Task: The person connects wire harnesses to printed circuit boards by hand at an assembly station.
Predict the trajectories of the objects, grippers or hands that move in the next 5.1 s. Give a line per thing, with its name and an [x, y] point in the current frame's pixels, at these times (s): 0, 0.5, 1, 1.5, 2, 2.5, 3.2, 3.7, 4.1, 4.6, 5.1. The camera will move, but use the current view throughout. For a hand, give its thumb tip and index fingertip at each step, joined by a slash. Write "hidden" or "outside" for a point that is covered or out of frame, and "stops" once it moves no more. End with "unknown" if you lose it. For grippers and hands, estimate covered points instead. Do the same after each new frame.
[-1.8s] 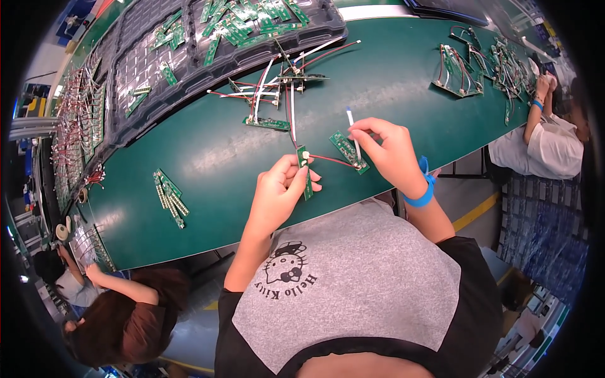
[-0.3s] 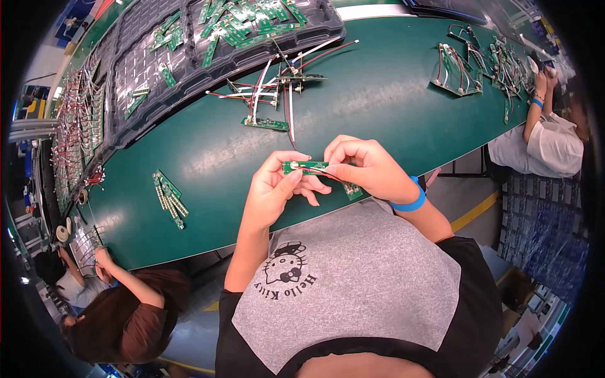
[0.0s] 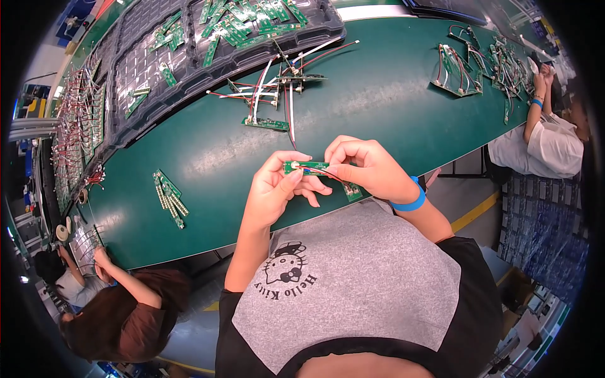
narrow green circuit board: [307, 168] [306, 169] [306, 169] [303, 171] [449, 106] hidden hidden hidden hidden hidden hidden
green circuit board with wires and ribbon cable: [350, 189] [348, 191] [347, 191] [342, 191] [449, 81] hidden hidden hidden hidden hidden hidden
narrow green circuit board: hidden hidden hidden hidden hidden [173, 201] [166, 186] [284, 159] [293, 156] [298, 159] [293, 157]
green circuit board with wires and ribbon cable: [302, 78] [302, 78] [302, 78] [302, 78] [302, 78] [299, 82] [372, 120] [334, 185] [338, 130] [336, 126] [344, 127]

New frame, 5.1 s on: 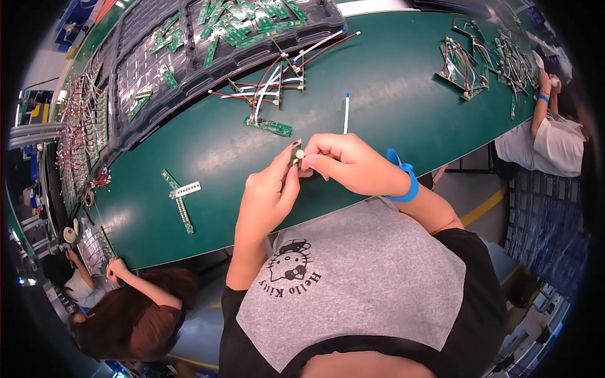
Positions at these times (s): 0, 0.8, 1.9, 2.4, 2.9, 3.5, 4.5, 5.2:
green circuit board with wires and ribbon cable: [346, 128] [329, 160] [345, 180] [348, 182] [347, 183] [343, 180] hidden hidden
green circuit board with wires and ribbon cable: [285, 54] [285, 54] [285, 54] [285, 54] [285, 54] [285, 54] [285, 54] [305, 55]
left hand: [294, 169]/[297, 141] [294, 164]/[295, 152] [293, 167]/[287, 152] [288, 164]/[288, 153] [287, 165]/[288, 155] [299, 165]/[292, 156] [181, 199]/[165, 203] [182, 201]/[172, 210]
right hand: [309, 158]/[311, 167] [357, 146]/[364, 144] [324, 160]/[326, 165] [327, 162]/[328, 166] [328, 163]/[327, 166] [327, 159]/[330, 162] [392, 73]/[398, 59] [339, 58]/[343, 43]

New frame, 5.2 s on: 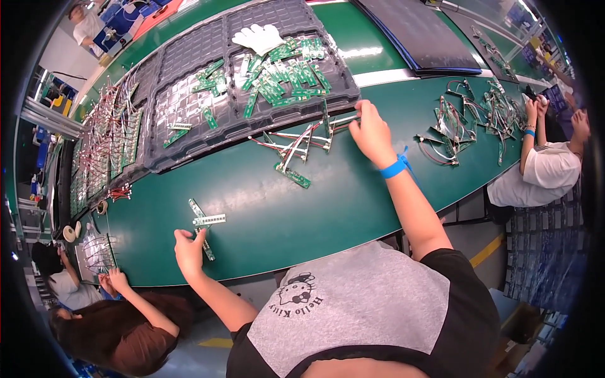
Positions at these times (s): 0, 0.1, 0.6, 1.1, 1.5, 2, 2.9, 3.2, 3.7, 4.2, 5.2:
narrow green circuit board: [206, 247] [205, 246] [208, 237] [264, 215] [289, 218] [310, 196] [309, 192] [317, 208] [320, 193] [316, 199] [320, 195]
green circuit board with wires and ribbon cable: [327, 119] [328, 120] [347, 128] [406, 175] [386, 170] [375, 167] [336, 195] [334, 201] [365, 161] [366, 166] [369, 166]
left hand: [201, 231]/[190, 238] [202, 233]/[191, 240] [198, 225]/[195, 230] [254, 195]/[259, 197] [279, 198]/[289, 195] [308, 204]/[309, 187] [312, 193]/[319, 206] [315, 201]/[325, 221] [320, 206]/[315, 218] [320, 211]/[321, 198] [321, 208]/[315, 183]
right hand: [353, 122]/[357, 110] [363, 127]/[365, 118] [400, 120]/[400, 118] [396, 142]/[383, 150] [340, 192]/[333, 196] [338, 192]/[333, 192] [328, 182]/[322, 179] [329, 189]/[322, 186] [330, 192]/[327, 192] [326, 196]/[323, 193] [329, 194]/[328, 195]

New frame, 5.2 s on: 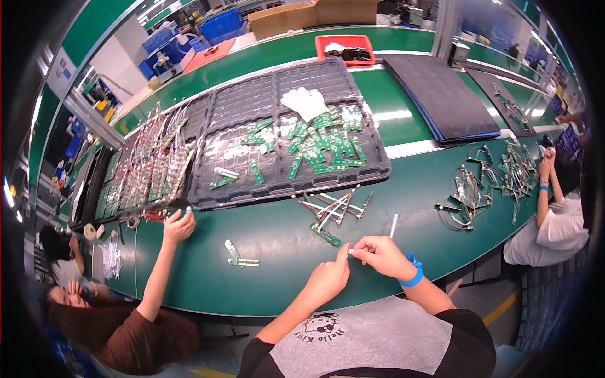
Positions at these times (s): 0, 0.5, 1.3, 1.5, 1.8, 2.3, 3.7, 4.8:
narrow green circuit board: [348, 253] [356, 257] [350, 254] [336, 249] [341, 257] [335, 263] [346, 261] [347, 266]
green circuit board with wires and ribbon cable: [392, 232] [389, 230] [391, 237] [365, 261] [367, 261] [369, 251] [374, 279] [369, 280]
left hand: [346, 265]/[345, 243] [353, 268]/[357, 247] [347, 260]/[347, 246] [337, 257]/[336, 242] [339, 261]/[338, 242] [338, 267]/[335, 253] [340, 263]/[343, 254] [347, 267]/[342, 257]
right hand: [355, 254]/[355, 254] [360, 257]/[362, 260] [357, 253]/[359, 255] [380, 246]/[384, 248] [384, 247]/[382, 245] [372, 253]/[369, 255] [361, 262]/[362, 263] [360, 265]/[363, 266]

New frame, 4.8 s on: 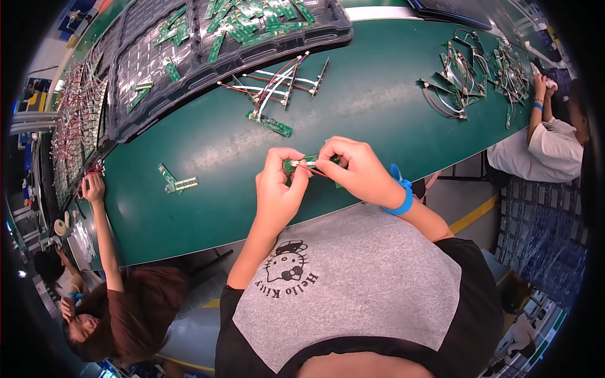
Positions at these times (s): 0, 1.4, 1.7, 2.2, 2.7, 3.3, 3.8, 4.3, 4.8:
narrow green circuit board: [181, 184] [221, 167] [279, 167] [280, 174] [304, 161] [306, 163] [288, 151] [278, 170] [280, 162]
green circuit board with wires and ribbon cable: [270, 123] [328, 121] [311, 170] [307, 143] [306, 147] [308, 144] [317, 169] [333, 185] [327, 189]
left hand: [304, 167]/[295, 153] [227, 176]/[215, 173] [279, 178]/[271, 167] [287, 180]/[285, 170] [303, 171]/[298, 163] [304, 172]/[301, 165] [288, 165]/[286, 147] [278, 167]/[278, 149] [278, 171]/[273, 144]
right hand: [322, 162]/[327, 163] [350, 85]/[339, 66] [312, 156]/[305, 151] [293, 178]/[293, 173] [308, 170]/[314, 167] [309, 165]/[316, 161] [294, 153]/[302, 157] [313, 158]/[306, 165] [319, 181]/[308, 172]

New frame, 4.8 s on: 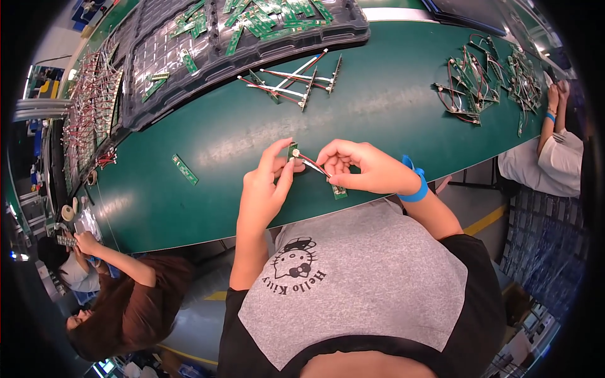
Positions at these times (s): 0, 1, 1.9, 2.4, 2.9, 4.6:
narrow green circuit board: [293, 157] [303, 164] [309, 155] stops
green circuit board with wires and ribbon cable: [338, 186] [350, 170] [350, 176] stops
left hand: [292, 165]/[288, 138] [298, 167]/[288, 150] [302, 160]/[306, 148] stops
right hand: [332, 177]/[321, 168] [337, 155]/[336, 157] [333, 148]/[335, 152] [334, 148]/[336, 154] [332, 148]/[334, 155] [329, 149]/[330, 154]

